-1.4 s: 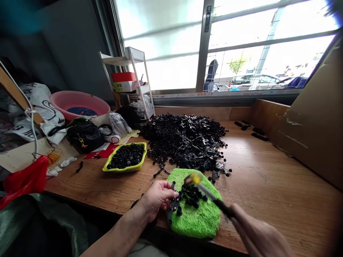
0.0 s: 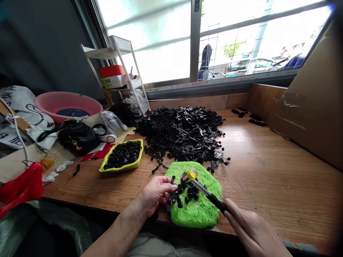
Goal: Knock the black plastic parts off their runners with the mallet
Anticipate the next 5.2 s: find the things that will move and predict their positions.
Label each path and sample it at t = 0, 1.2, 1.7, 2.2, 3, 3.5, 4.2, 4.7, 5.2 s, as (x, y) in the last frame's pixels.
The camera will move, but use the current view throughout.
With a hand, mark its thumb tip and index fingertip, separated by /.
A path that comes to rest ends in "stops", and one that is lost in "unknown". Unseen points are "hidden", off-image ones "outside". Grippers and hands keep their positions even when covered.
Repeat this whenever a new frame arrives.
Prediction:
yellow-tipped mallet with black handle: (206, 193) (200, 190) (207, 187) (203, 192) (204, 190) (201, 192) (216, 180) (217, 179) (202, 188)
right hand: (228, 212)/(219, 205) (224, 206)/(215, 199) (227, 207)/(221, 203) (225, 208)/(220, 204) (228, 213)/(218, 206) (231, 210)/(221, 203) (231, 207)/(220, 204) (230, 205)/(220, 201) (229, 203)/(220, 202)

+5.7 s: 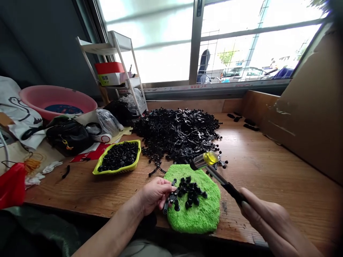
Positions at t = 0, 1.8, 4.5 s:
yellow-tipped mallet with black handle: (222, 182) (204, 201) (224, 186)
black plastic runner: (170, 197) (169, 204) (130, 192)
left hand: (179, 189)/(169, 194) (179, 191)/(170, 197) (136, 181)/(131, 188)
right hand: (243, 207)/(234, 206) (233, 216)/(226, 218) (232, 203)/(219, 215)

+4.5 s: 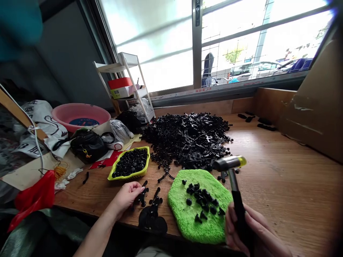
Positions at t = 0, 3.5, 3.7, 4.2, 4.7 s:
yellow-tipped mallet with black handle: (235, 191) hidden (240, 187) stops
black plastic runner: (154, 204) (161, 199) (158, 192) (175, 179) (168, 183)
left hand: (146, 186)/(142, 193) (161, 206)/(160, 202) (164, 191)/(161, 188) (179, 176)/(176, 175) (171, 179)/(172, 180)

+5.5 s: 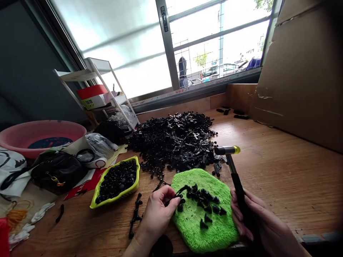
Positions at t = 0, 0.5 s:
black plastic runner: (176, 198) (170, 203)

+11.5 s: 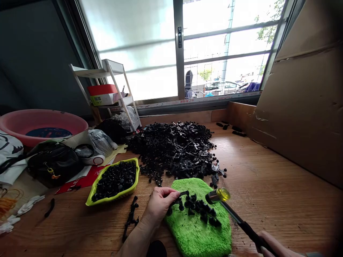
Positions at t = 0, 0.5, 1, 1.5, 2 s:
yellow-tipped mallet with black handle: hidden hidden (225, 182) (221, 195) (222, 187)

